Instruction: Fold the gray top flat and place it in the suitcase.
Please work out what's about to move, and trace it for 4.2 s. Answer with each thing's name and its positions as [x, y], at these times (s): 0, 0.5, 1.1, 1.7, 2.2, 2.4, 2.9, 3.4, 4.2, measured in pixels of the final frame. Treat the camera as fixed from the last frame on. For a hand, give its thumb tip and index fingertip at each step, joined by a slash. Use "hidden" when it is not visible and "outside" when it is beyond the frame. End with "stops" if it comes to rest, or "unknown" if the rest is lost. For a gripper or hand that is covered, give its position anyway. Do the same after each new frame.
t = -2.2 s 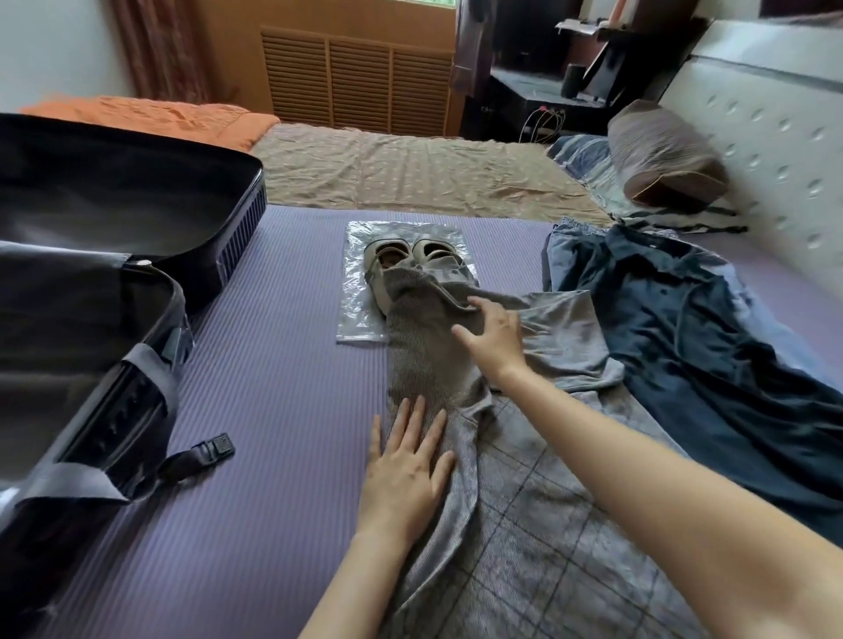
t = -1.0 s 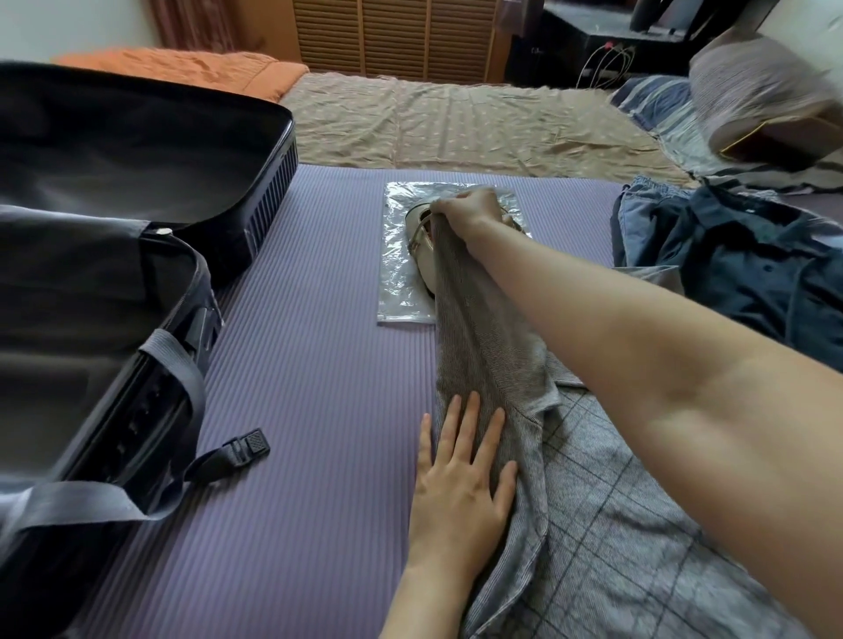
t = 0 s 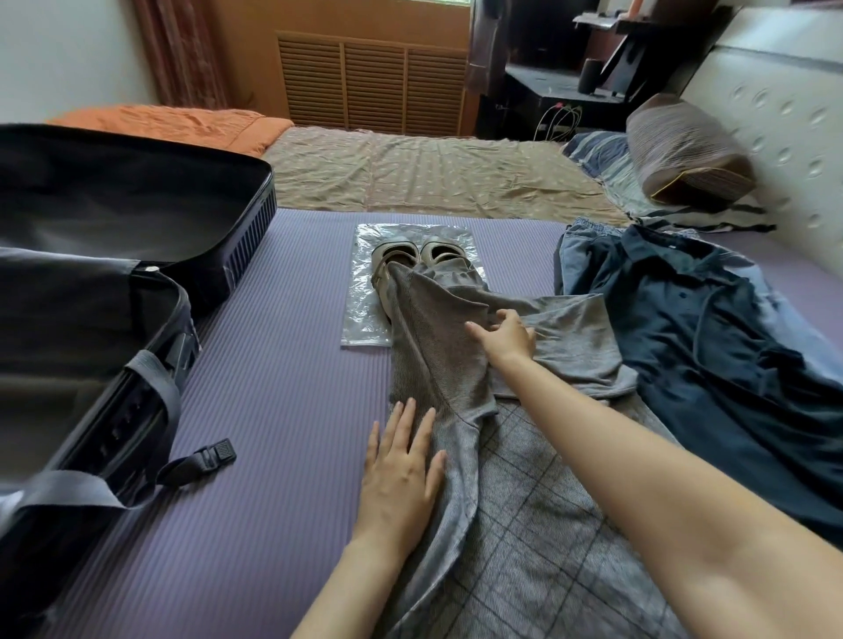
gray knit top: [514, 441] [519, 433] [553, 480] [590, 569] [585, 548] [582, 548] [573, 549] [564, 528] [555, 495]
left hand: [449, 446]/[432, 401] [443, 416]/[420, 371] outside/[408, 610] outside outside outside outside [489, 625]/[455, 538] [473, 573]/[445, 512]
right hand: [466, 319]/[498, 315] [485, 328]/[503, 308] [479, 551]/[473, 515] outside outside outside outside [515, 503]/[524, 499] [479, 471]/[483, 421]

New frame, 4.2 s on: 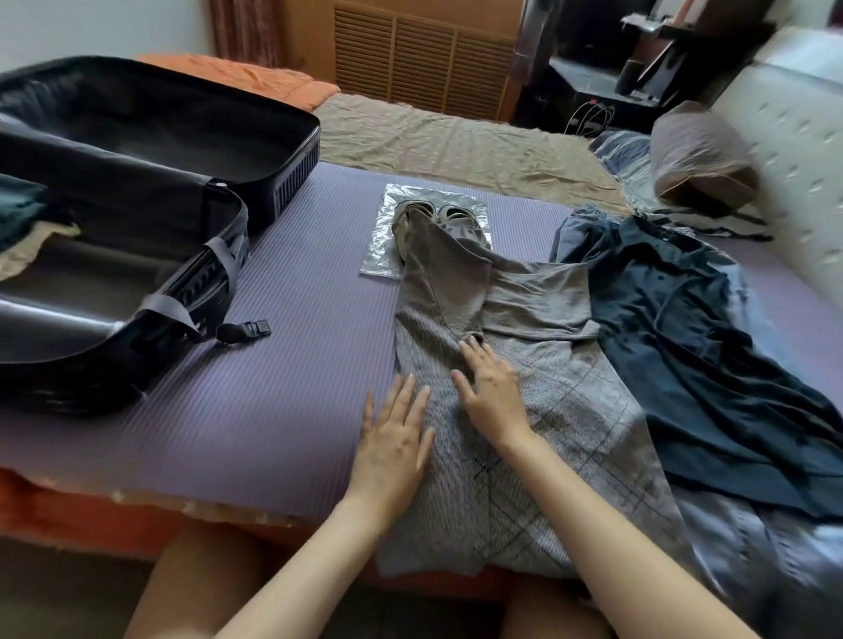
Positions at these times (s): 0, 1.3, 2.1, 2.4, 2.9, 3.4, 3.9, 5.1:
gray knit top: [507, 389] [503, 384] [507, 393] [494, 390] [492, 389] [482, 382] [461, 376] [465, 392]
left hand: [435, 425]/[422, 391] [439, 392]/[417, 355] [608, 368]/[592, 364] [641, 397]/[598, 382] [607, 372]/[598, 376] [548, 367]/[543, 372] [468, 389]/[460, 381] [464, 478]/[443, 446]
right hand: [453, 367]/[462, 335] [452, 348]/[473, 319] [654, 362]/[655, 364] [647, 338]/[645, 341] [575, 299]/[581, 310] [547, 270]/[553, 267] [468, 292]/[463, 284] [471, 621]/[471, 590]

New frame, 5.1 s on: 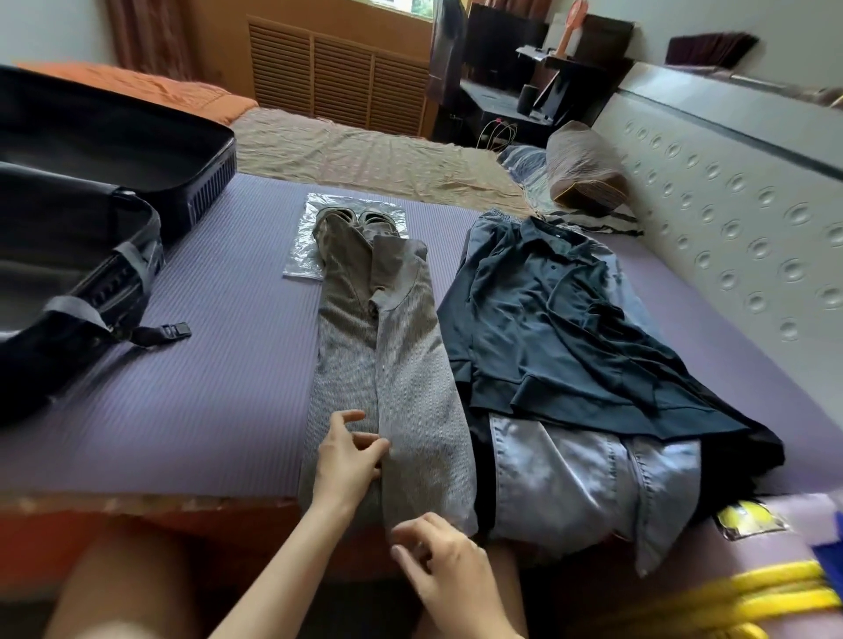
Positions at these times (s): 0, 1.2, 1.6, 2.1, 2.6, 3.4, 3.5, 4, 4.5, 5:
left hand: [385, 443]/[365, 417] [377, 508]/[357, 477] [373, 524]/[360, 478] [380, 416]/[376, 386] [396, 395]/[397, 363] [387, 361]/[384, 342] [382, 358]/[381, 341] [379, 364]/[379, 344] [335, 373]/[321, 335] [307, 497]/[284, 462]
right hand: [390, 553]/[391, 532] [455, 529]/[472, 514] [452, 527]/[470, 515] [418, 378]/[421, 382] [367, 308]/[394, 302] [368, 257]/[391, 262] [367, 259]/[392, 263] [371, 256]/[378, 258] [433, 366]/[434, 344] [459, 489]/[482, 466]

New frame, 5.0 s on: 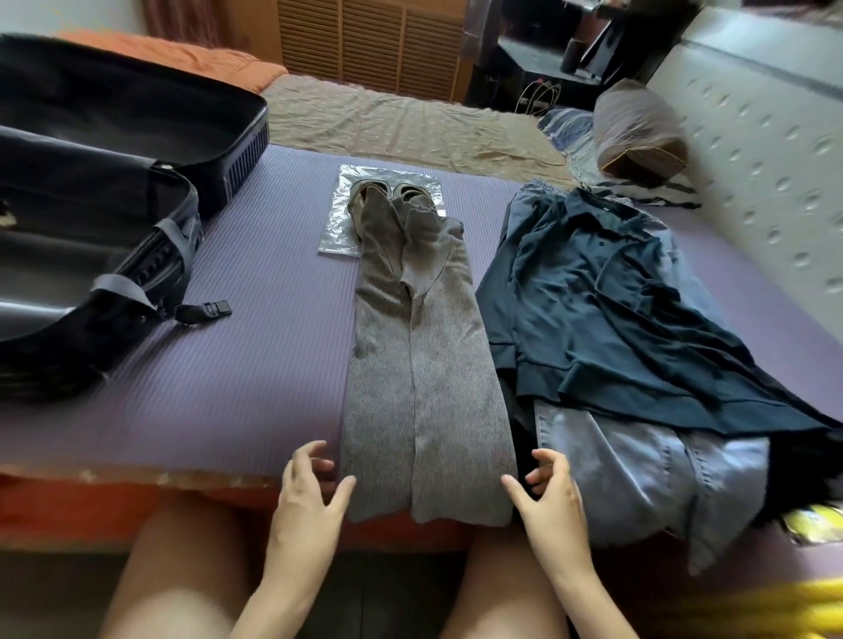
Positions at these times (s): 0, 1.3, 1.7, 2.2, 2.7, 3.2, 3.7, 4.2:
gray knit top: [419, 353] [422, 372] [422, 378] [420, 358] [418, 325] [418, 324] [410, 361] [411, 362]
left hand: [350, 480]/[327, 445] [365, 516]/[333, 471] [365, 522]/[330, 476] [375, 409]/[343, 368] [349, 369]/[330, 354] [350, 380]/[335, 354] [319, 412]/[302, 376] [356, 372]/[356, 341]
right hand: [502, 479]/[527, 455] [507, 504]/[511, 502] [508, 512]/[518, 502] [509, 415]/[522, 403] [502, 374]/[516, 358] [506, 397]/[522, 372] [490, 432]/[502, 402] [452, 387]/[455, 381]

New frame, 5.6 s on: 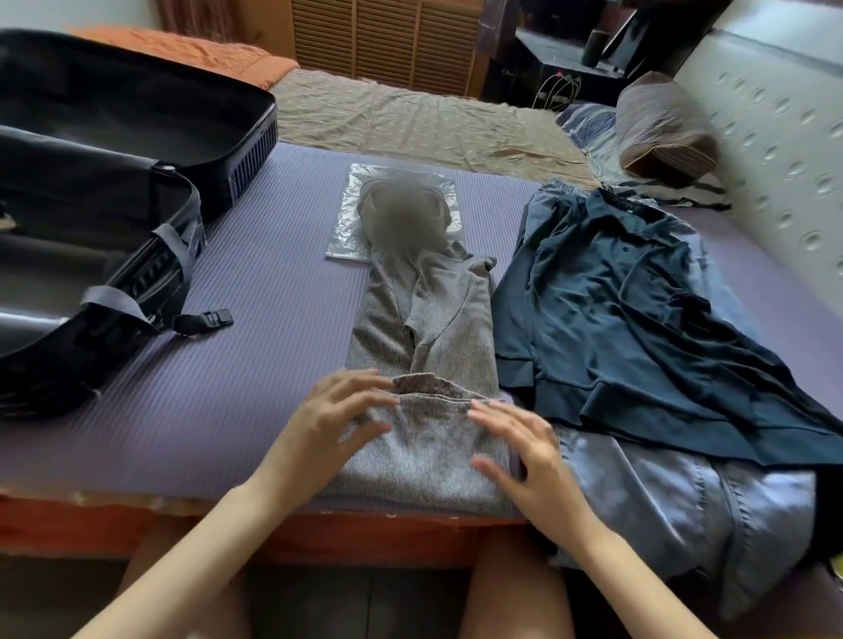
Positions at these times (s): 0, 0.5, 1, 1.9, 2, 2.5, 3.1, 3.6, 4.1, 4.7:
gray knit top: [421, 379] [420, 377] [422, 378] [424, 352] [425, 355] [425, 380] [423, 399] [424, 404] [421, 394] [437, 310]
left hand: [391, 423]/[400, 397] [344, 492]/[360, 441] [337, 462]/[335, 447] [366, 307]/[344, 316] [368, 337]/[333, 324] [343, 394]/[315, 351] [333, 429]/[303, 384] [370, 490]/[373, 404] [355, 467]/[360, 417] [393, 242]/[370, 257]
right hand: [472, 454]/[469, 408] [483, 504]/[475, 450] [513, 482]/[503, 460] [500, 321]/[513, 321] [490, 353]/[519, 333] [500, 429]/[522, 396] [504, 457]/[527, 424] [477, 508]/[495, 421] [491, 482]/[492, 431] [518, 258]/[520, 296]

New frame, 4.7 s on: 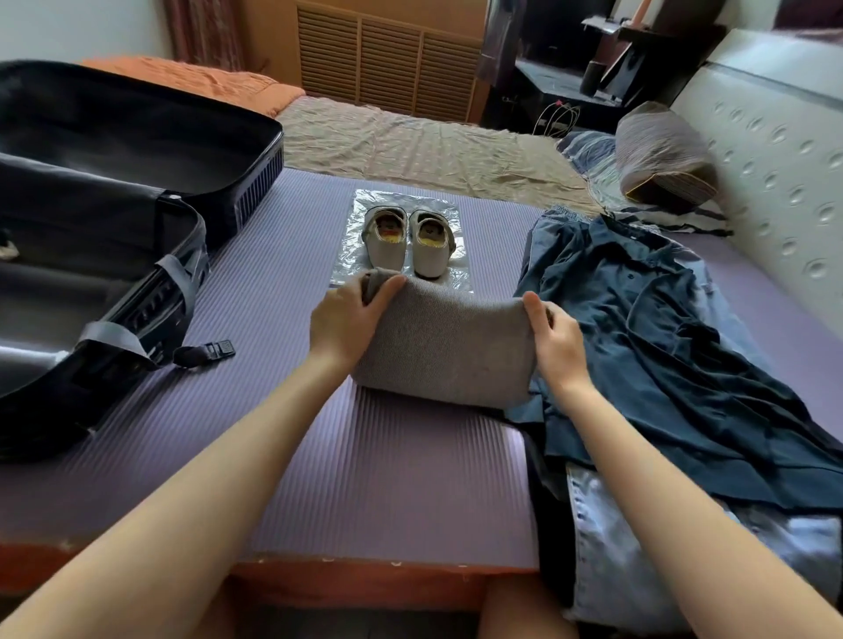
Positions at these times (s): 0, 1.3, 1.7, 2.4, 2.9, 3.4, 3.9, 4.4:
gray knit top: [444, 345] [432, 352] [427, 353] [391, 398] [174, 329] outside outside outside
left hand: [401, 277]/[376, 290] [396, 332]/[368, 308] [392, 338]/[368, 322] [351, 375]/[342, 349] [185, 301]/[184, 262] outside outside outside
right hand: [528, 293]/[530, 332] [483, 346]/[509, 337] [480, 348]/[492, 345] [458, 390]/[460, 370] [330, 307]/[347, 276] outside outside outside

